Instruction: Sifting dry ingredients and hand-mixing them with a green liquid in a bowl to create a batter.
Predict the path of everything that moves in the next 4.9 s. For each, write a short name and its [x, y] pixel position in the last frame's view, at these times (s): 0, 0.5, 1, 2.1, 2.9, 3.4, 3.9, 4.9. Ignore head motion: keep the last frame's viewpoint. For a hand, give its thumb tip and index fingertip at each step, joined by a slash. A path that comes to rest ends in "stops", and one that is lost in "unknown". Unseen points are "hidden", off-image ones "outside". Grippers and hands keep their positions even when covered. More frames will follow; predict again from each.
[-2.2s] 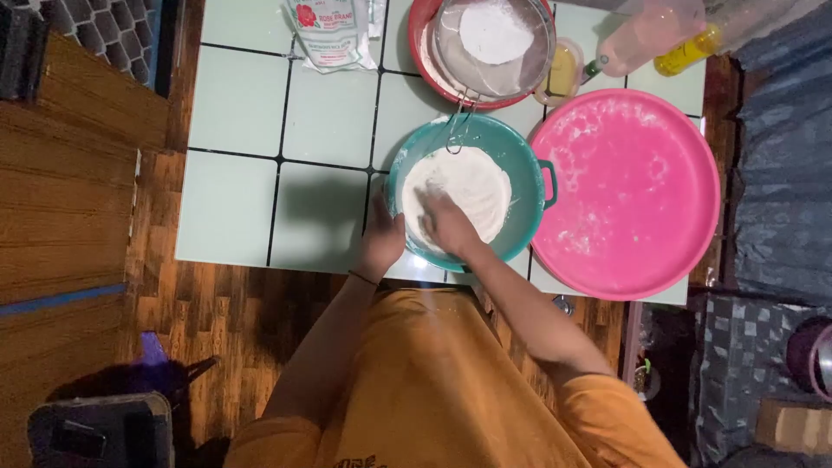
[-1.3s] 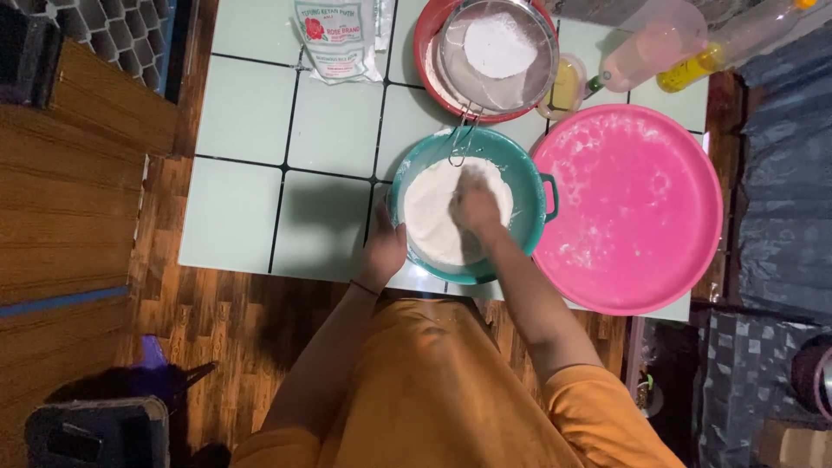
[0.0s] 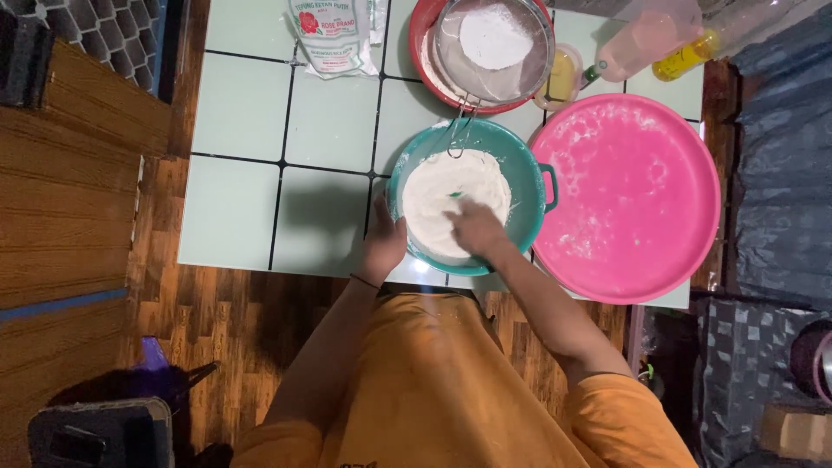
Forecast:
right hand: [452, 232]/[446, 216] [452, 237]/[452, 228] [433, 250]/[418, 233] [438, 240]/[431, 237] [456, 207]/[463, 198] [431, 246]/[429, 226] [464, 205]/[459, 186] [442, 246]/[432, 238]

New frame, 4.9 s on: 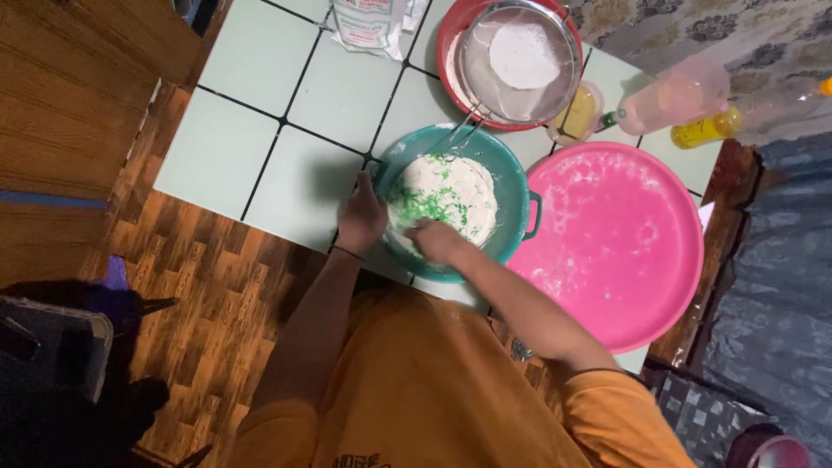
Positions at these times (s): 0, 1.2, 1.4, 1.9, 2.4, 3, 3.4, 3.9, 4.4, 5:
left hand: [376, 197]/[362, 175] [376, 193]/[364, 173] [374, 195]/[364, 175] [373, 194]/[360, 174] [375, 195]/[363, 175] [372, 193]/[362, 174] [373, 198]/[361, 176] [380, 178]/[373, 159] [376, 185]/[370, 172] [379, 182]/[374, 162]
right hand: [415, 245]/[408, 235] [439, 244]/[451, 228] [414, 220]/[424, 204] [453, 197]/[457, 193] [438, 233]/[440, 229] [406, 241]/[409, 232] [458, 222]/[453, 198] [408, 235]/[411, 218] [437, 187]/[441, 183] [446, 212]/[459, 199]

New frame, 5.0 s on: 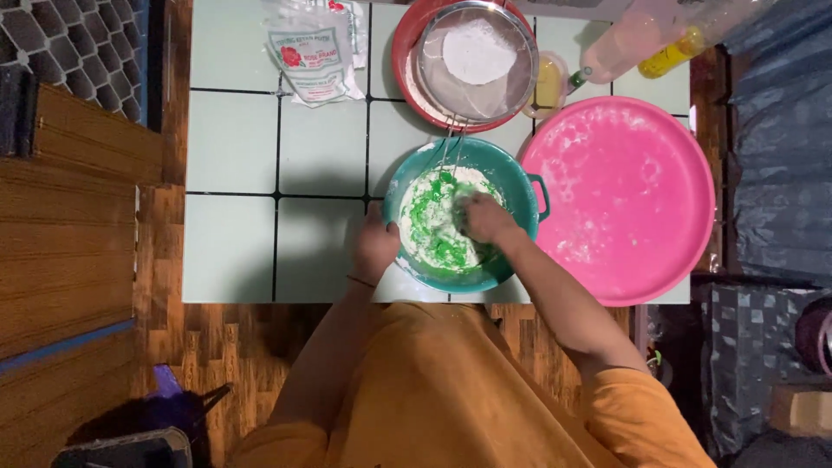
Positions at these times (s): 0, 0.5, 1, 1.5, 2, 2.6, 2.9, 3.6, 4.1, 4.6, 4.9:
left hand: [388, 223]/[376, 205] [383, 222]/[376, 203] [390, 224]/[379, 206] [386, 223]/[378, 207] [386, 226]/[381, 213] [388, 228]/[379, 211] [386, 227]/[378, 209] [384, 226]/[382, 213] [387, 224]/[398, 186] stops
right hand: [459, 226]/[465, 208] [428, 260]/[420, 247] [453, 193]/[453, 190] [444, 262]/[447, 265] [439, 263]/[458, 240] [462, 240]/[464, 238] [424, 253]/[418, 226] [411, 239]/[410, 215] [457, 230]/[458, 220] [465, 243]/[467, 241] [451, 252]/[446, 231]

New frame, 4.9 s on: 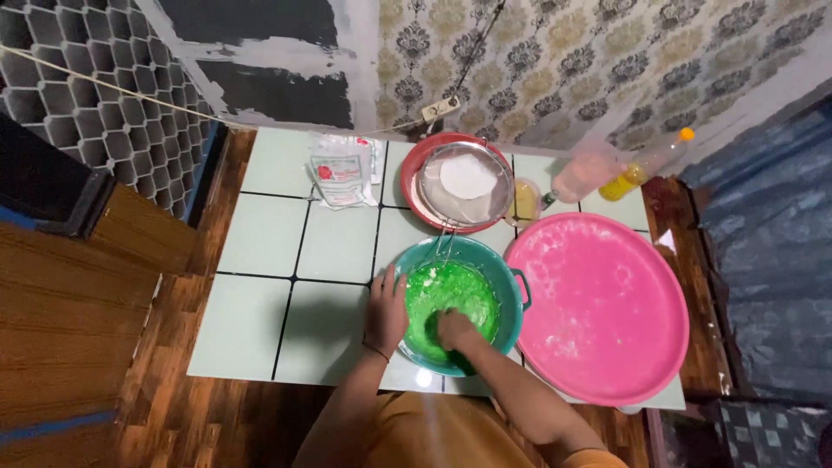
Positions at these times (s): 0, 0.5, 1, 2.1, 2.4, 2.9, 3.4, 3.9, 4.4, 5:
right hand: [447, 341]/[443, 321] [460, 326]/[463, 323] [416, 317]/[426, 296] [401, 303]/[413, 296] [448, 338]/[450, 337] [435, 323]/[442, 332] [457, 343]/[465, 310] [457, 345]/[451, 331] [434, 349]/[428, 337] [426, 335]/[428, 339]

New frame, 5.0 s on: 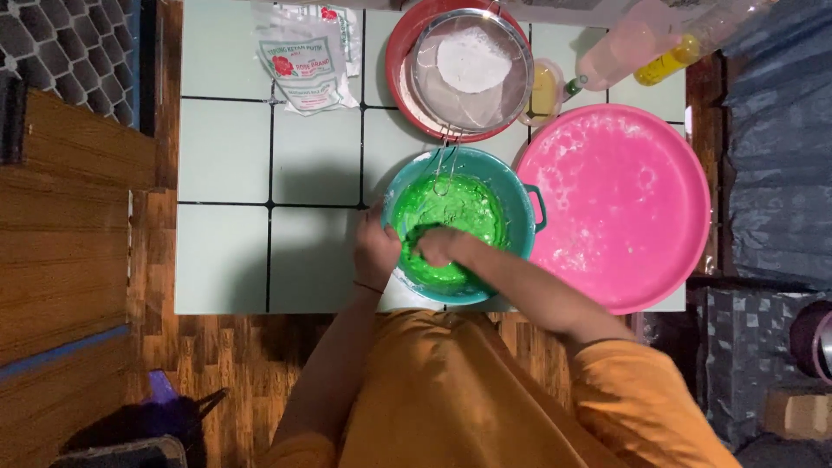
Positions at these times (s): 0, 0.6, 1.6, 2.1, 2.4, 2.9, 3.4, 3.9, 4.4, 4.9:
right hand: [427, 255]/[429, 259] [465, 273]/[472, 240] [427, 254]/[406, 229] [432, 236]/[424, 208] [432, 237]/[429, 230] [472, 242]/[468, 217] [440, 272]/[423, 245] [431, 264]/[413, 241] [415, 248]/[413, 234] [451, 207]/[448, 197]

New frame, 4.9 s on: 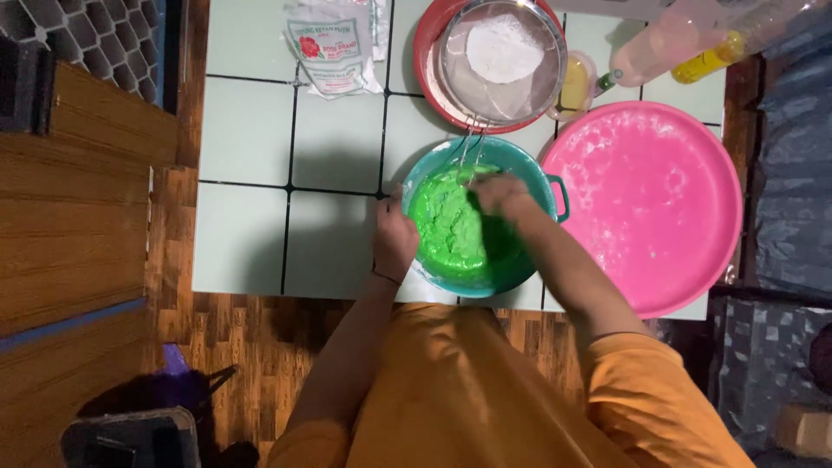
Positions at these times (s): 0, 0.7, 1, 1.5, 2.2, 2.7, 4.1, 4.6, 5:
right hand: [471, 199]/[468, 188] [445, 205]/[448, 181] [473, 235]/[466, 215] [466, 253]/[449, 235] [480, 231]/[474, 228] [491, 224]/[491, 226] [429, 243]/[422, 232] [433, 242]/[421, 221] [459, 209]/[433, 201]

